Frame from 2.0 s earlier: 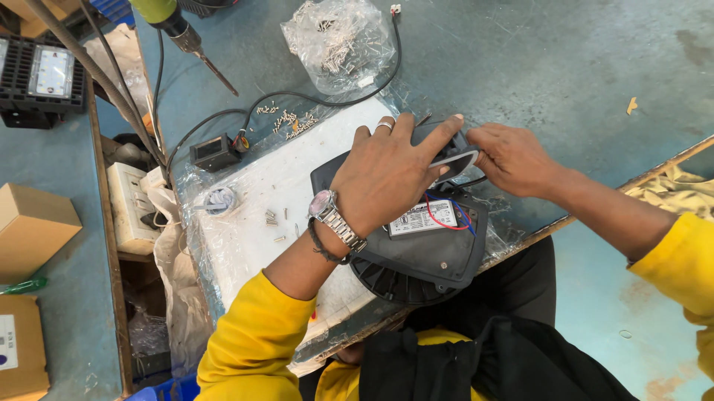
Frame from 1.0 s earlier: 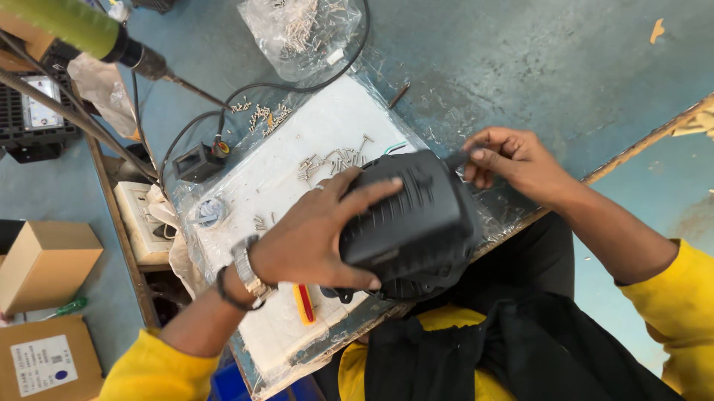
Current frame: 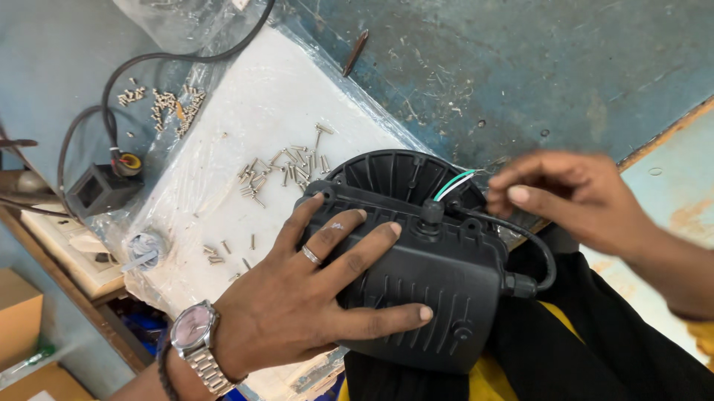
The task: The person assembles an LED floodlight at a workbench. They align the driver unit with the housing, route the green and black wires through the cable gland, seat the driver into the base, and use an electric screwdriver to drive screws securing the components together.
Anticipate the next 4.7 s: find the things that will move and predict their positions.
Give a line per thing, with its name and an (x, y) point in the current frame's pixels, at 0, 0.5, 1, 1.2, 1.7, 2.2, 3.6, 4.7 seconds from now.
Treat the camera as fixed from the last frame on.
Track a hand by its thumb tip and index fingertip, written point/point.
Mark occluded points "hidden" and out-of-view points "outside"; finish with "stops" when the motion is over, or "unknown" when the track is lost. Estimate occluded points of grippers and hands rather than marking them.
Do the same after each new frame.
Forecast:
black ribbed driver cover: (407, 292) (425, 254) (403, 215) (413, 221) (361, 308) (356, 309) (347, 302) (354, 305)
round black finned floodlight housing: (407, 236) (407, 236) (396, 236) (403, 232) (355, 278) (361, 272) stops
left hand: (370, 317)/(426, 315) (382, 312)/(443, 259) (274, 206)/(309, 121) (290, 241)/(307, 169) outside/(268, 330) (368, 360)/(372, 316) (384, 381)/(344, 291) (390, 383)/(355, 295)
right hand: (513, 199)/(496, 190) (498, 319)/(524, 176) (549, 267)/(537, 152) (566, 222)/(497, 127) (436, 205)/(385, 160) (429, 160)/(423, 159) (335, 154)/(361, 156) (333, 176)/(349, 174)

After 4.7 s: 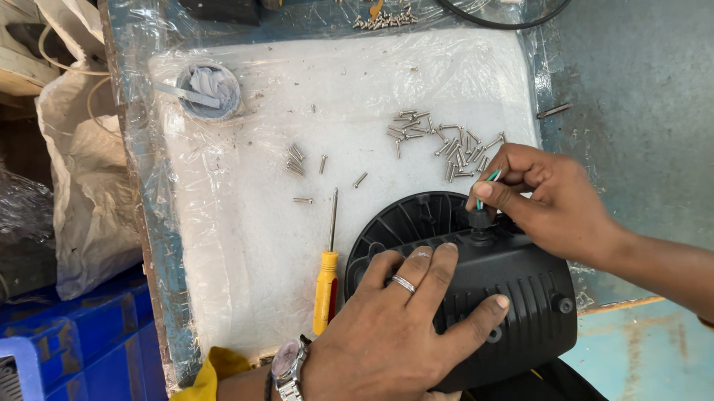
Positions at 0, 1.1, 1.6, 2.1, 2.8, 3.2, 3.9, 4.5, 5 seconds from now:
black ribbed driver cover: (469, 312) (346, 196) (331, 215) (332, 199) (476, 224) (449, 250) (448, 228) (358, 210) (371, 216)
white labelled LED driver: hidden (437, 237) (437, 237) (437, 237) (445, 244) (438, 244) (420, 223) (394, 243) hidden
left hand: outside/(501, 305) (366, 205)/(343, 161) (355, 233)/(326, 195) (354, 199)/(334, 168) (424, 250)/(448, 155) (385, 305)/(415, 169) (386, 272)/(415, 148) (332, 228)/(354, 123) (329, 242)/(356, 135)

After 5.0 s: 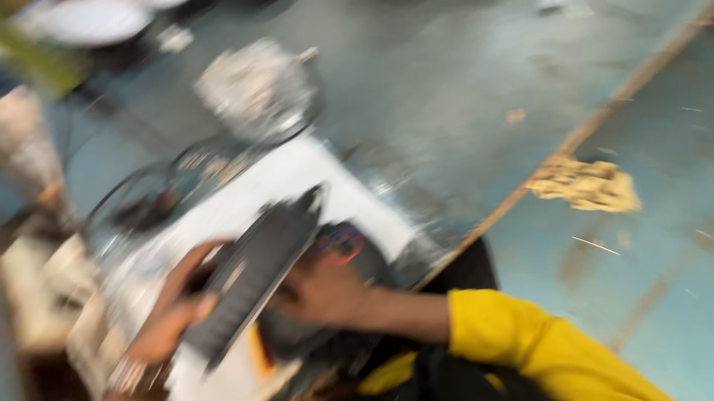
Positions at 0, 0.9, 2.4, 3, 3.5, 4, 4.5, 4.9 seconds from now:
black ribbed driver cover: (254, 278) (273, 253) (286, 264) (278, 268) (285, 272) (298, 276) (311, 284) (316, 292)
left hand: (212, 300)/(229, 242) (223, 284)/(251, 224) (235, 306)/(256, 235) (226, 300)/(255, 236) (238, 297)/(263, 240) (258, 302)/(268, 241) (290, 337)/(279, 256) (291, 365)/(275, 274)
right hand: (264, 304)/(259, 257) (292, 273)/(288, 254) (298, 277)/(294, 245) (307, 290)/(303, 272) (307, 288)/(307, 272) (374, 289)/(356, 286) (377, 245)/(376, 225) (379, 254)/(363, 240)

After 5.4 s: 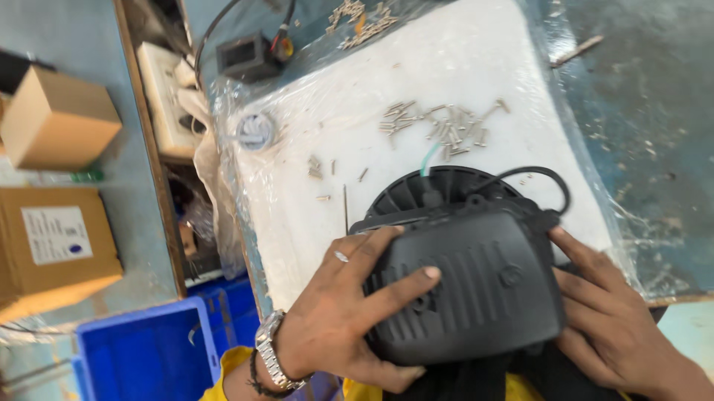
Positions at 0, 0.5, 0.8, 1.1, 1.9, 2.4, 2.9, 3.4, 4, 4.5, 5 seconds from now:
black ribbed driver cover: (460, 284) (447, 279) (438, 281) (442, 282) (434, 276) (434, 278) (434, 282) (438, 284) (443, 284) (444, 290) (448, 294)
left hand: (410, 370)/(428, 272) (417, 368)/(450, 283) (419, 369)/(451, 282) (415, 381)/(450, 286) (421, 324)/(458, 284) (417, 313)/(461, 289) (416, 314)/(456, 287) (416, 339)/(454, 289) (429, 364)/(452, 280) (434, 372)/(453, 289) (439, 380)/(457, 296)
right hand: (556, 324)/(538, 292) (628, 205)/(611, 179) (492, 181)/(483, 188) (494, 195)/(490, 198) (494, 202)/(493, 209) (492, 210)/(490, 213) (473, 189)/(478, 201) (476, 185)/(476, 185) (464, 196)/(466, 206) (469, 207)/(481, 212) (483, 216)/(500, 210)

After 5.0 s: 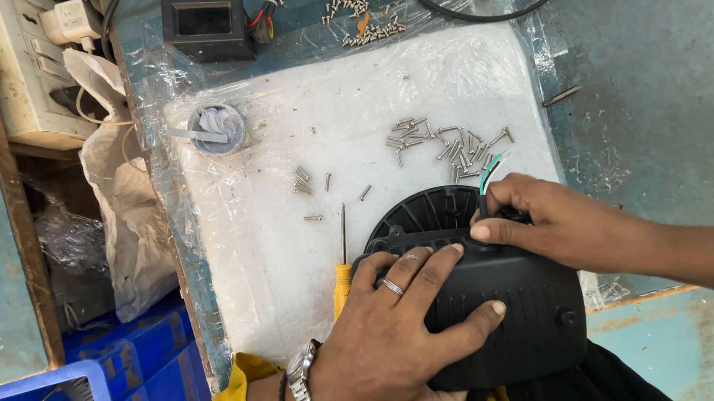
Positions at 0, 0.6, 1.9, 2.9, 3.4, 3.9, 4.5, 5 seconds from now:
black ribbed driver cover: (477, 314) (476, 311) (475, 311) (468, 320) (465, 315) (452, 302) (473, 313) (470, 320)
left hand: outside/(496, 316) (471, 338)/(507, 313) (464, 335)/(507, 315) (456, 342)/(494, 317) (427, 397)/(407, 296) (385, 373)/(399, 279) (404, 383)/(410, 305) (396, 334)/(406, 304)
right hand: (482, 233)/(487, 226) (503, 250)/(487, 239) (494, 249)/(520, 235) (479, 247)/(513, 236) (612, 244)/(586, 200) (565, 226)/(538, 194) (565, 253)/(515, 209) (544, 257)/(534, 238)

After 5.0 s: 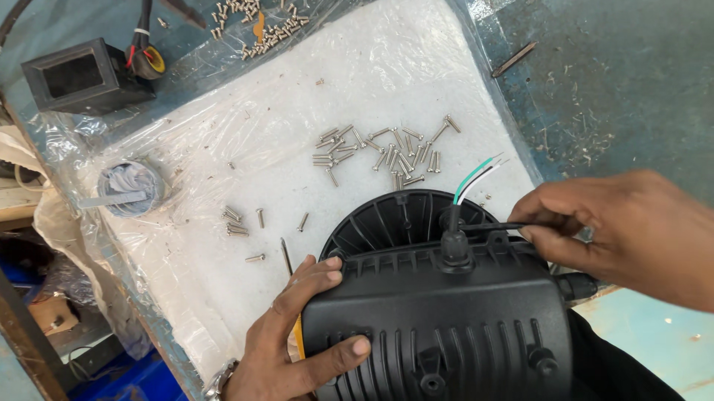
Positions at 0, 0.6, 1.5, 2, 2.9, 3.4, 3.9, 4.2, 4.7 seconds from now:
black ribbed driver cover: (435, 334) (447, 330) (432, 340) (420, 280) (449, 332) (429, 365) (447, 387) (449, 388) (447, 377)
round black finned floodlight housing: (415, 287) (415, 287) (415, 287) (415, 287) (415, 287) (413, 320) (426, 338) (426, 339) (425, 332)
left hand: (358, 359)/(362, 329) (382, 351)/(337, 286) outside/(361, 337) (365, 361)/(353, 297) (394, 378)/(320, 304) (278, 341)/(307, 273) (340, 388)/(342, 312) (366, 396)/(328, 298) (384, 377)/(330, 320)
right hand: (522, 241)/(512, 218) (542, 234)/(524, 188) (486, 222)/(474, 205) (456, 189)/(440, 183) (633, 212)/(560, 145) (559, 382)/(560, 228) outside/(555, 259) outside/(565, 268) (540, 287)/(509, 275)

